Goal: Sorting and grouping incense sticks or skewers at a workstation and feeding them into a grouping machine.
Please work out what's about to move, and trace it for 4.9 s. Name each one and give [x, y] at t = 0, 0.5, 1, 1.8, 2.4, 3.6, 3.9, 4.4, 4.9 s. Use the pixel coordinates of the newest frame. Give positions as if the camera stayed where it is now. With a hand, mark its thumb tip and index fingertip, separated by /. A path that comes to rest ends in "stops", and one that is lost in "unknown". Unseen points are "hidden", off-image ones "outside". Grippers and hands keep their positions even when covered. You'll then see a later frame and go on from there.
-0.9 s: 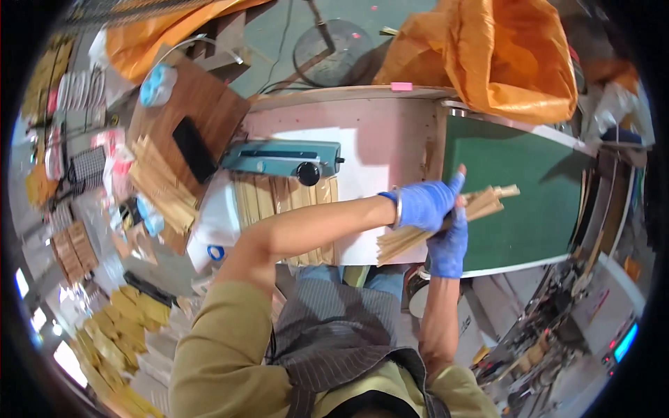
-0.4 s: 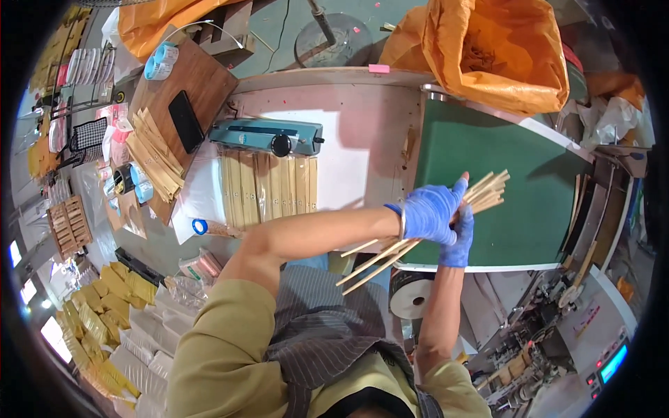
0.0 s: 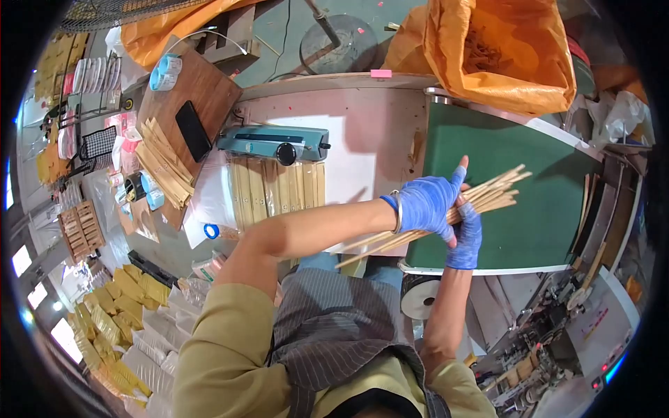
bundle of paper-wrapped wooden sticks: [444, 213] [540, 220] [528, 224] [518, 216] [401, 190] [529, 250] [527, 220] [532, 228] [530, 246]
few loose wooden sticks: hidden hidden [291, 131] [305, 127] [375, 119] hidden hidden hidden hidden
small brown wrapper scrap: [416, 146] [416, 146] [416, 146] [416, 146] [416, 146] [443, 68] [449, 44] hidden hidden
left hand: [455, 244]/[463, 158] [292, 171]/[298, 137] [282, 130]/[282, 128] [288, 117]/[289, 115] [330, 128]/[332, 124] [396, 156]/[398, 150] [461, 66]/[451, 50] [537, 237]/[544, 222] [557, 180]/[544, 194]
right hand: [464, 196]/[461, 185] [551, 203]/[564, 213] [525, 197]/[525, 198] [500, 194]/[505, 190] [380, 187]/[382, 175] [516, 215]/[519, 218] [507, 195]/[518, 194] [550, 260]/[579, 245] [524, 325]/[567, 309]

